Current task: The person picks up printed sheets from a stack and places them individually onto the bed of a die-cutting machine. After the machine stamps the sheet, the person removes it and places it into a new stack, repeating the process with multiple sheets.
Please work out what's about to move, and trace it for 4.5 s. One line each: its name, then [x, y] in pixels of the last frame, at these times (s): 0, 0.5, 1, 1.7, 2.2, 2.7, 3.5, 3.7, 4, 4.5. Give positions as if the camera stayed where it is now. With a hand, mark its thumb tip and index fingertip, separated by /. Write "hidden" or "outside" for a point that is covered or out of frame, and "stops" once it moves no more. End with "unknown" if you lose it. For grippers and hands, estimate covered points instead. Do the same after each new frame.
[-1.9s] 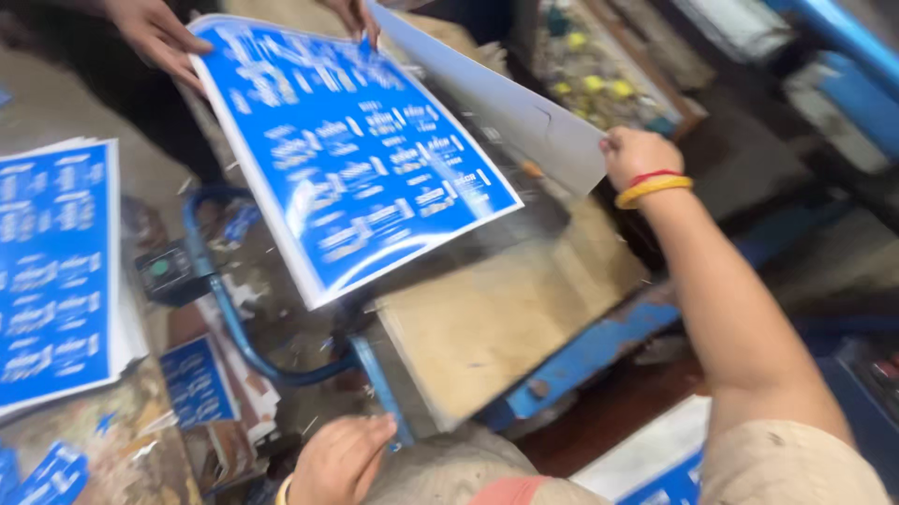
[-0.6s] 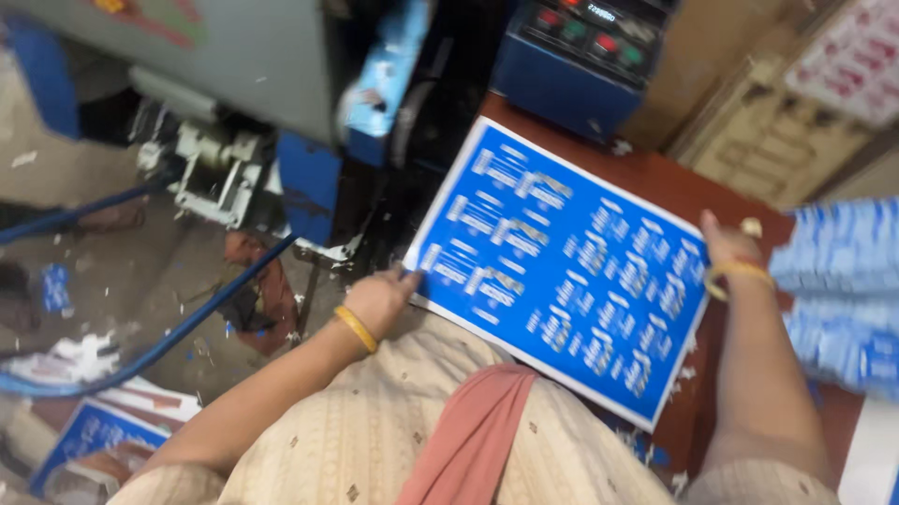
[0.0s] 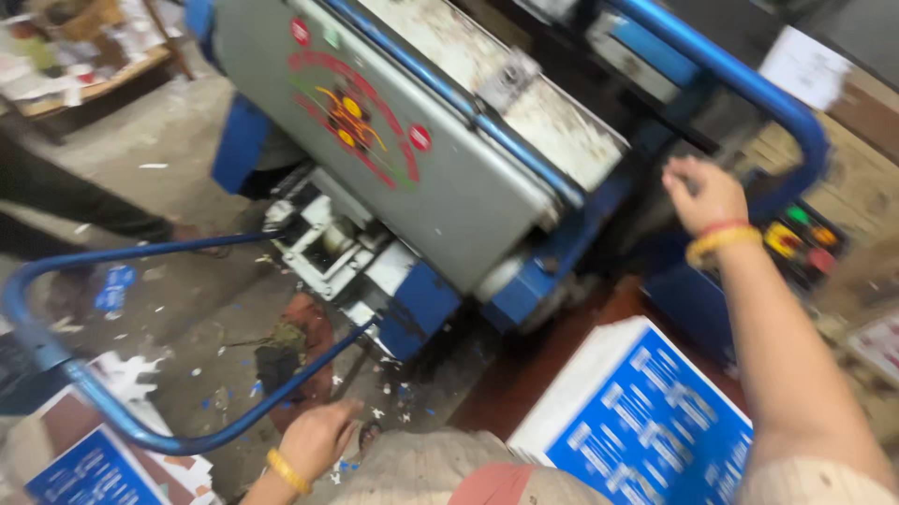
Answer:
blue printed sheet: hidden [404, 82] [868, 494] [763, 494] outside outside outside hidden hidden hidden
blue printed sheet: outside outside outside hidden hidden hidden outside outside outside [682, 503]
left hand: [354, 429]/[359, 406] [337, 451]/[342, 428] [528, 402]/[553, 384] [568, 457]/[597, 430] [420, 396]/[429, 368] [330, 449]/[332, 432] [601, 462]/[642, 453] [600, 504]/[638, 492] [564, 502]/[598, 466] [518, 480]/[533, 438]
right hand: [666, 183]/[670, 173] [494, 138]/[495, 135] outside outside [695, 445]/[686, 434] [546, 143]/[550, 106] outside outside outside [837, 473]/[841, 480]

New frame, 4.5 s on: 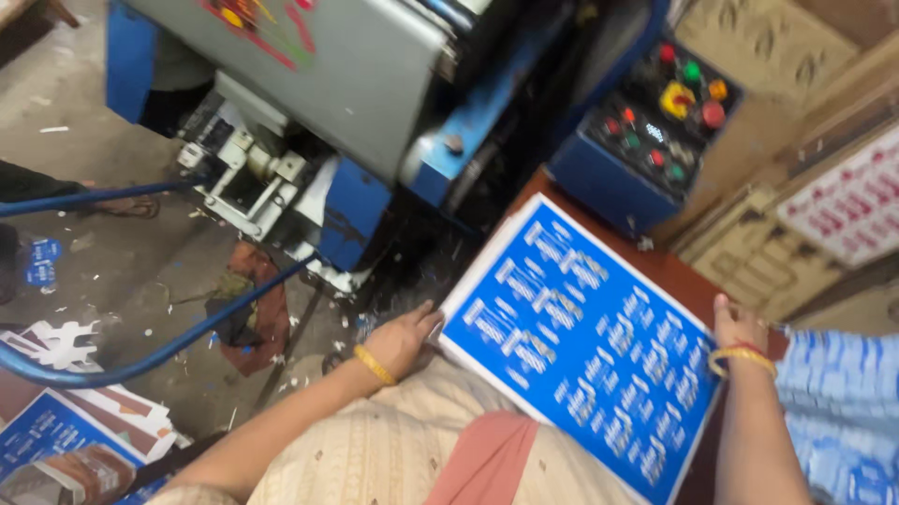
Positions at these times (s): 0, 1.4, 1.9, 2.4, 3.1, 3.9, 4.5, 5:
blue printed sheet: [583, 344] [656, 439] hidden hidden hidden hidden hidden hidden
blue printed sheet: hidden [661, 233] [611, 318] [594, 336] [594, 336] [594, 336] hidden hidden
blue printed sheet: hidden [288, 88] hidden hidden hidden [648, 255] [604, 329] [600, 344]
left hand: [428, 353]/[436, 313] [412, 222]/[417, 195] [448, 324]/[469, 290] [398, 313]/[414, 280] [195, 380]/[195, 364] [418, 238]/[441, 217] [464, 336]/[484, 312] [364, 316]/[380, 283]
right hand: [713, 290]/[722, 299] [854, 384]/[852, 371] [636, 484]/[681, 467] [620, 387]/[651, 357] [379, 30]/outside [792, 410]/[824, 398] [637, 499]/[688, 481] [592, 363]/[612, 336]

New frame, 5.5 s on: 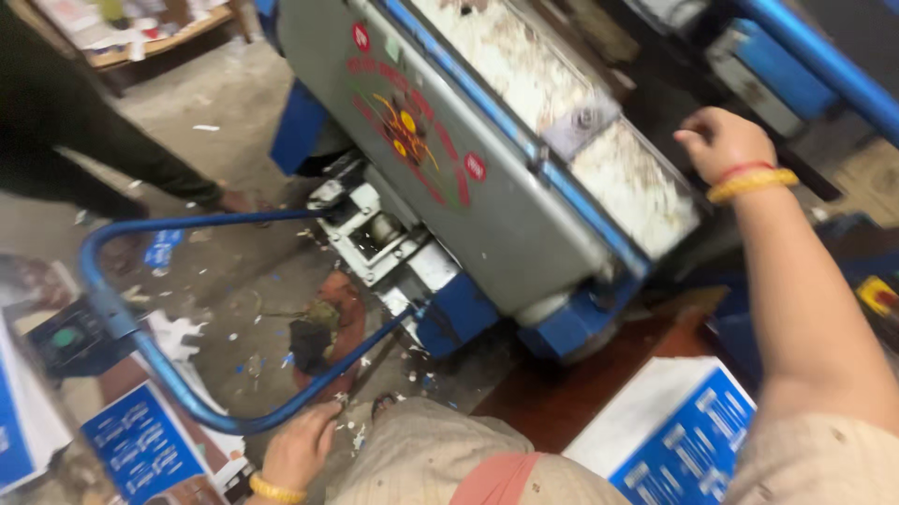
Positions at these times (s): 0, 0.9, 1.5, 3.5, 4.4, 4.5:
blue printed sheet: hidden [538, 320] hidden outside [669, 441] [669, 441]
left hand: [334, 427]/[337, 407] [601, 464]/[618, 453] [555, 493]/[600, 451] [672, 482]/[716, 477] [508, 457]/[540, 423] [474, 440]/[498, 407]
right hand: [672, 144]/[683, 134] outside outside unknown

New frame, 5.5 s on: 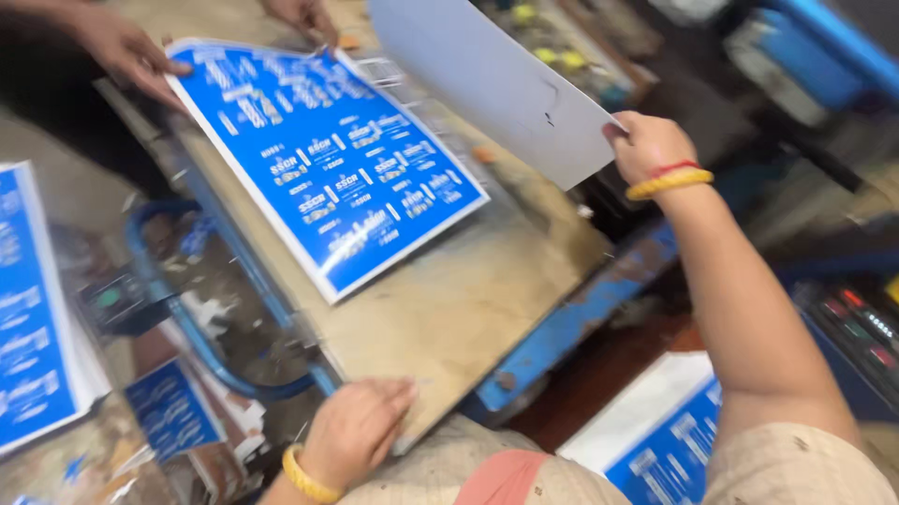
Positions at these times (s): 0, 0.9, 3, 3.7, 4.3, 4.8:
blue printed sheet: [492, 84] outside outside hidden hidden hidden
blue printed sheet: [330, 154] hidden outside [676, 504] stops
blue printed sheet: [25, 309] [25, 309] [25, 309] hidden hidden [477, 92]
left hand: [396, 412]/[411, 387] [576, 485]/[613, 447] outside outside/[608, 484] [383, 405]/[389, 391] [382, 436]/[393, 415]
right hand: [609, 134]/[611, 127] outside outside outside [770, 204]/[772, 201] [574, 136]/[575, 133]

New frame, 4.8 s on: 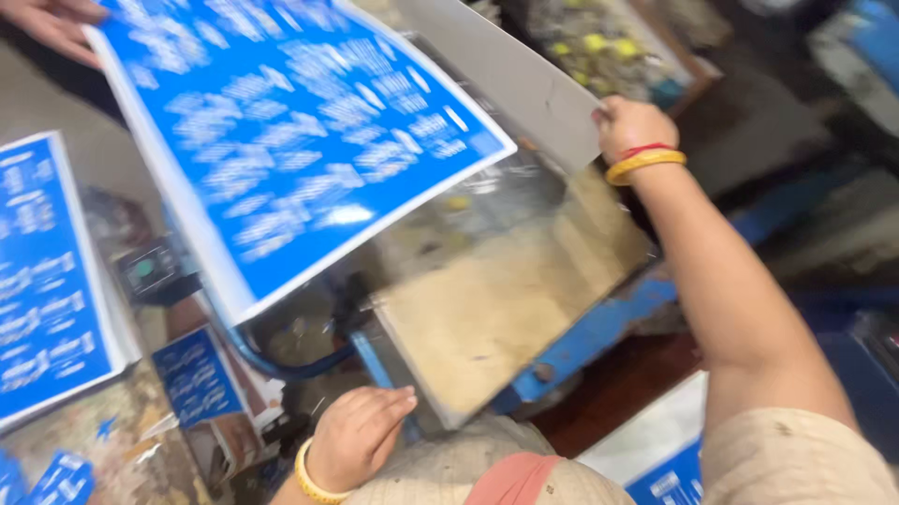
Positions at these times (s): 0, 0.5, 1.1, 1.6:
blue printed sheet: [499, 77] outside outside outside
left hand: [400, 419]/[411, 400] [655, 479]/[692, 479] [587, 473]/[619, 454] [520, 455]/[538, 422]
right hand: [603, 119]/[605, 116] outside outside [895, 434]/outside

